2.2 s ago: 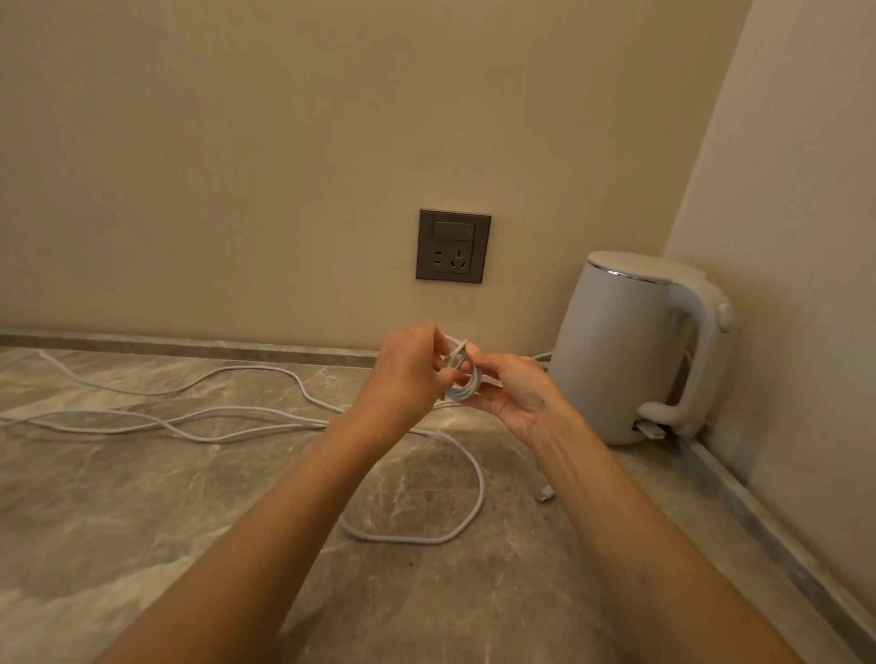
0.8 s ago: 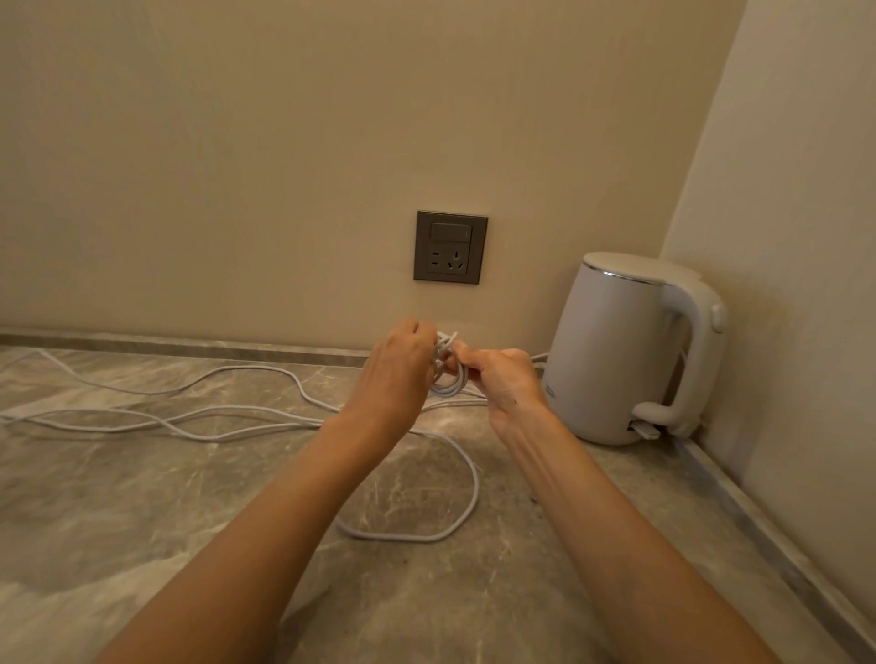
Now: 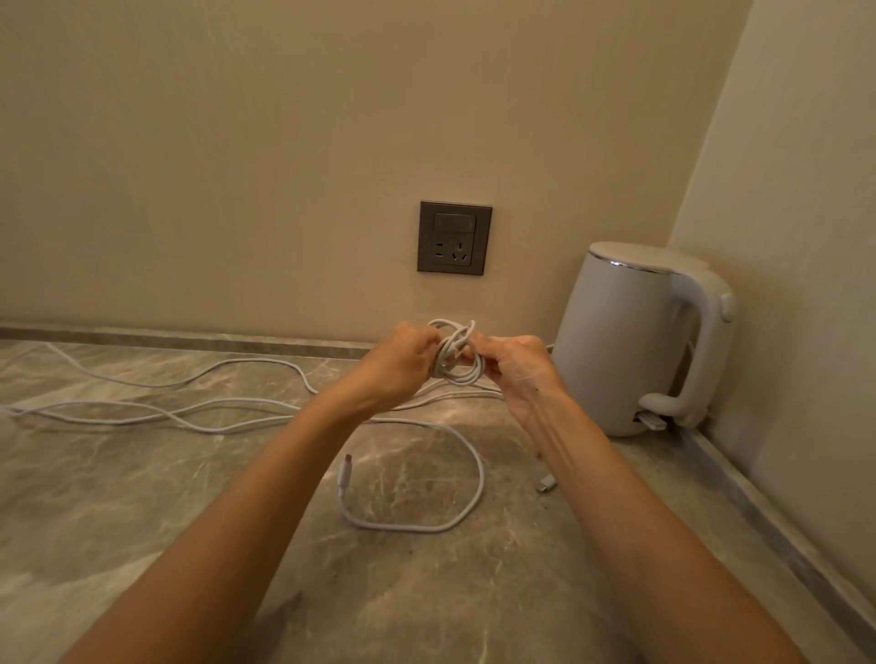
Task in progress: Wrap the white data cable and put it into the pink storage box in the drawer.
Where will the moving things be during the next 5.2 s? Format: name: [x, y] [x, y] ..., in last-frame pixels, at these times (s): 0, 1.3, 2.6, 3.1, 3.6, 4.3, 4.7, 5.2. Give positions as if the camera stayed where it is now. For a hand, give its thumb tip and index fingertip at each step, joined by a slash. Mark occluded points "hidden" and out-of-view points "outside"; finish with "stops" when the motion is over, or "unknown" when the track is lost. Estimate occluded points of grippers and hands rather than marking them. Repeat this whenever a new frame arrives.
white data cable: [456, 353] [451, 370] [457, 346] [462, 338] [461, 344] [393, 355] outside hidden
left hand: [436, 342]/[441, 371] [439, 362]/[434, 352] [432, 345]/[438, 332] [442, 333]/[444, 331] [439, 335]/[443, 338] [371, 336]/[367, 341] outside unknown
right hand: [461, 338]/[459, 344] [447, 347]/[443, 363] [462, 345]/[454, 336] [464, 307]/[450, 323] [462, 325]/[453, 318] [390, 331]/[384, 332] [37, 494]/outside unknown

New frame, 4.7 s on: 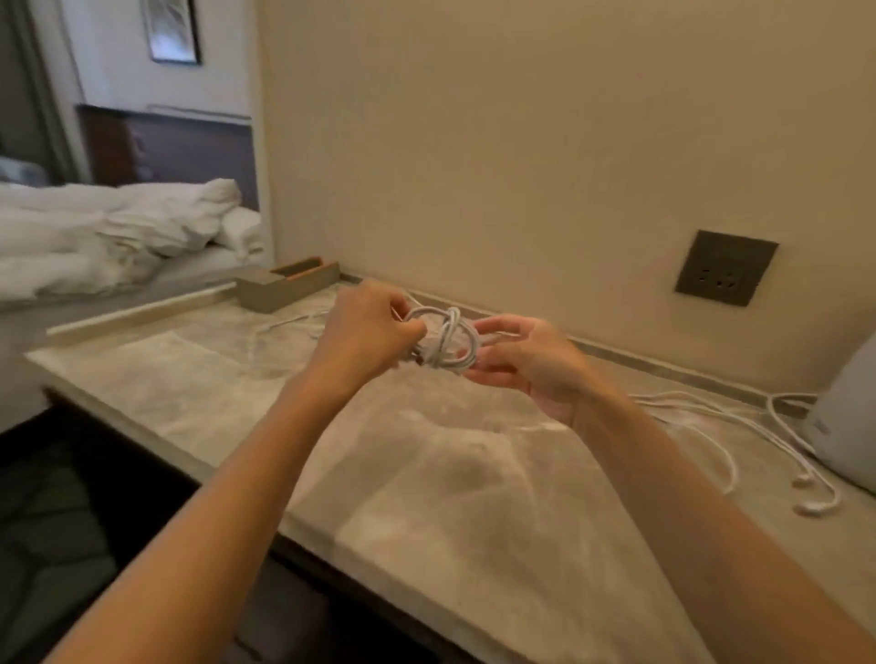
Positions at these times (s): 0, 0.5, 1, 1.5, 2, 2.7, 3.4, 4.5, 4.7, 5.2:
white data cable: [443, 338] outside outside outside outside outside hidden hidden hidden hidden
white data cable: [712, 441] hidden hidden hidden hidden hidden hidden [719, 421] [750, 383] [748, 340]
left hand: [418, 320]/[417, 326] outside outside outside outside outside [135, 367]/[158, 368] [650, 415]/[664, 404] [685, 393]/[699, 366] [689, 348]/[689, 353]
right hand: [476, 362]/[469, 337] [10, 510]/outside outside outside outside outside [238, 373]/[213, 367] [717, 464]/[703, 461] [750, 411]/[721, 404] [751, 374]/[744, 372]

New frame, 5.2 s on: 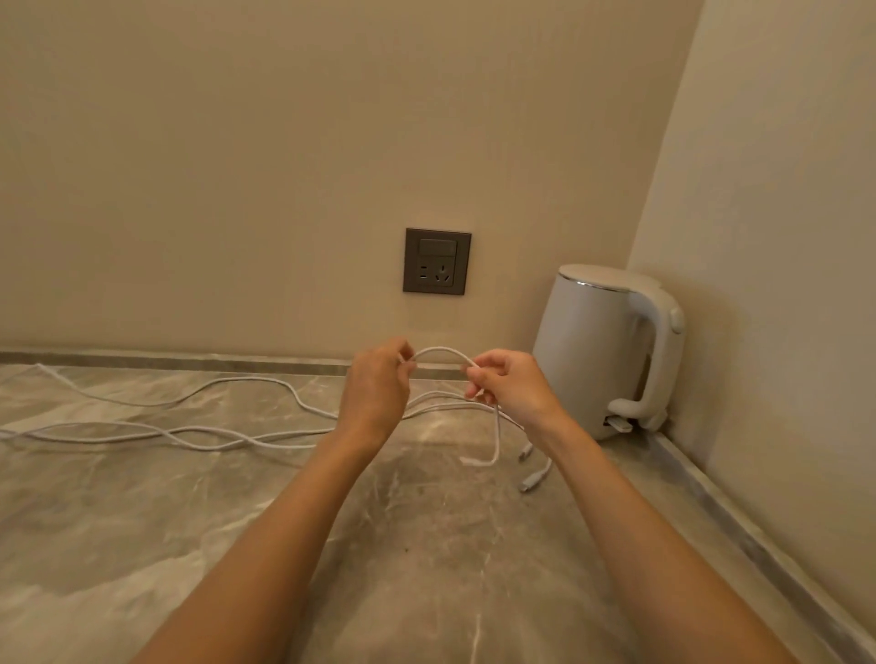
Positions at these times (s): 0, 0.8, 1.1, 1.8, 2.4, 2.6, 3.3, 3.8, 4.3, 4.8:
white data cable: [438, 349] [426, 325] [464, 349] [480, 368] [448, 358] [467, 352] [486, 360] [466, 386] [469, 357] [484, 389]
left hand: [412, 356]/[414, 361] [396, 305]/[399, 324] [446, 391]/[451, 386] [452, 401]/[435, 423] [436, 330]/[427, 354] [437, 362]/[437, 389] [466, 416]/[453, 442] [445, 365]/[430, 389] [441, 345]/[439, 373] [458, 423]/[470, 441]
right hand: [468, 368]/[462, 368] [464, 321]/[448, 375] [452, 298]/[418, 362] [494, 321]/[459, 370] [461, 311]/[471, 384] [482, 303]/[476, 365] [503, 310]/[473, 363] [469, 328]/[456, 401] [482, 308]/[474, 377] [544, 324]/[514, 356]

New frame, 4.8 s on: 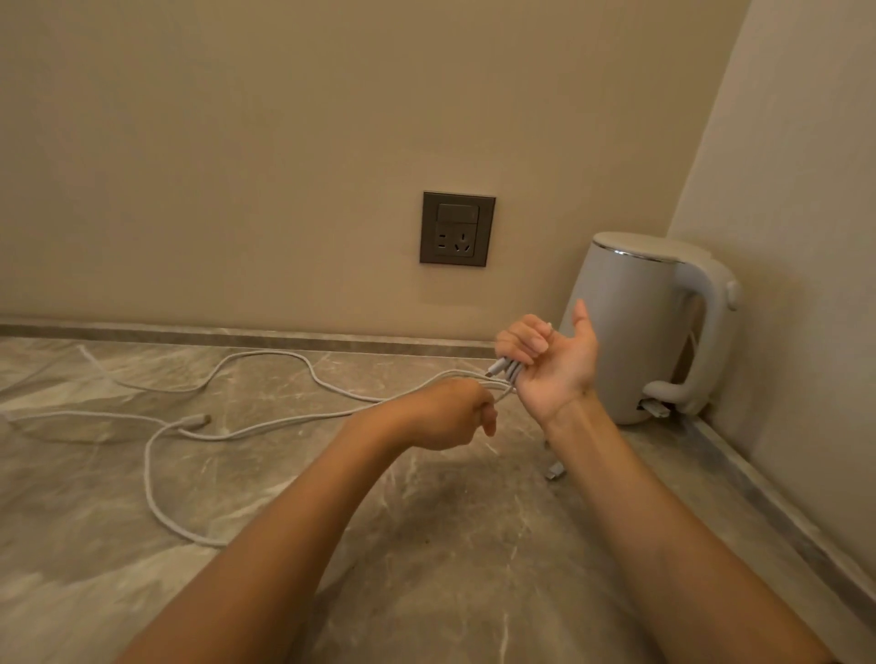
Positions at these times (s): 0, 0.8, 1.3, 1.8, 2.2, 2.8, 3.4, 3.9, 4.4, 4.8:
white data cable: [509, 370] [483, 372] [484, 338] [508, 323] [496, 327] [465, 372] [493, 320] [499, 308] [477, 332] [441, 376]
left hand: [481, 406]/[493, 424] [464, 328]/[455, 355] [471, 318]/[467, 346] [474, 318]/[499, 360] [473, 311]/[477, 325] [477, 317]/[472, 342] [475, 303]/[466, 343] [481, 323]/[498, 308] [434, 348]/[435, 371] [444, 326]/[425, 357]
right hand: [577, 299]/[546, 334] [497, 305]/[476, 384] [514, 277]/[502, 352] [544, 280]/[531, 367] [506, 294]/[515, 356] [482, 313]/[494, 340] [525, 297]/[518, 317] [532, 291]/[537, 300] [499, 292]/[535, 314] [451, 343]/[458, 362]

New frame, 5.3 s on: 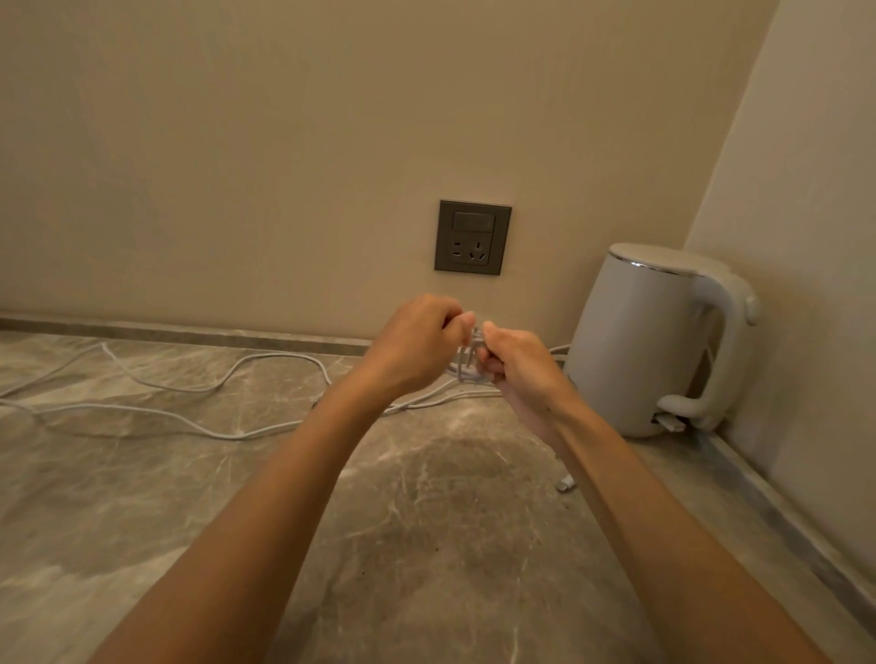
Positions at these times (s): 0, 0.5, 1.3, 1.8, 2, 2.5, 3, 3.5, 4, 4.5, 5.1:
white data cable: [468, 356] [513, 320] [474, 399] [452, 412] [452, 417] [450, 420] [449, 422] [450, 423] [449, 428] [455, 425] [444, 427]
left hand: [470, 305]/[466, 338] [493, 328]/[491, 361] [448, 381]/[442, 396] [456, 361]/[456, 357] [457, 376]/[458, 369] [450, 380]/[450, 372] [451, 391]/[453, 383] [455, 383]/[458, 391] [454, 397]/[428, 425] [462, 408]/[453, 424] [447, 417]/[437, 428]
right hand: [482, 323]/[476, 351] [541, 308]/[548, 317] [477, 366]/[509, 390] [451, 386]/[443, 389] [453, 395]/[442, 393] [450, 398]/[446, 399] [454, 404]/[450, 400] [448, 400]/[444, 399] [446, 408]/[440, 407] [444, 404]/[454, 404] [437, 406]/[432, 408]

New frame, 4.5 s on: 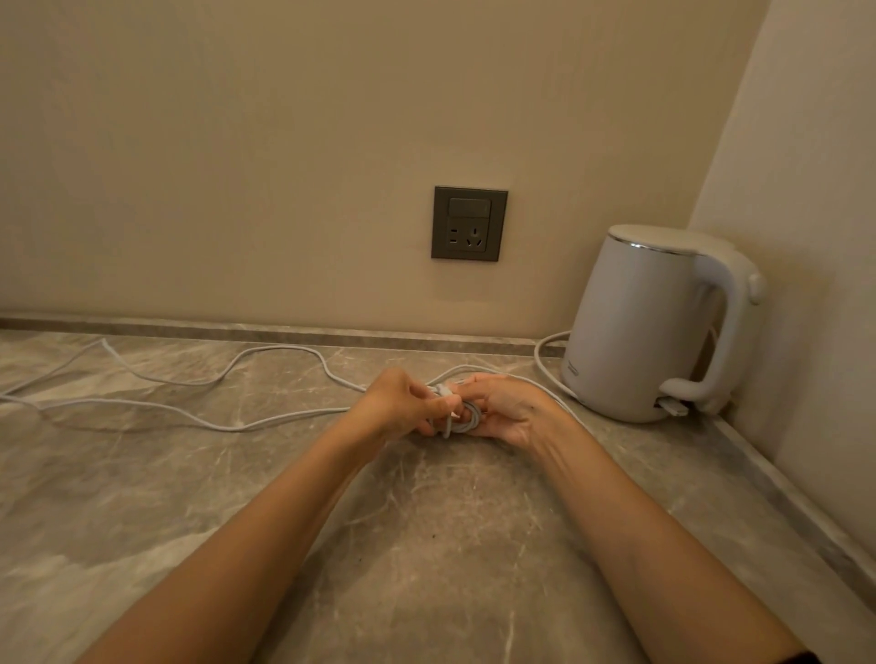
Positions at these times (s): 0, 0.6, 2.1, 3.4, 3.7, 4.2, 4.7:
white data cable: [453, 413] [443, 416] [415, 400] [412, 428] [409, 425] [415, 414] [403, 396]
left hand: [460, 396]/[452, 412] [444, 405]/[435, 417] [405, 401]/[407, 408] [399, 396]/[396, 405] [395, 401]/[395, 417] [398, 388]/[406, 414] [374, 384]/[379, 397]
right hand: [443, 392]/[452, 392] [436, 394]/[430, 397] [420, 399]/[420, 387] [415, 433]/[385, 404] [414, 433]/[395, 388] [412, 422]/[414, 392] [421, 396]/[412, 384]

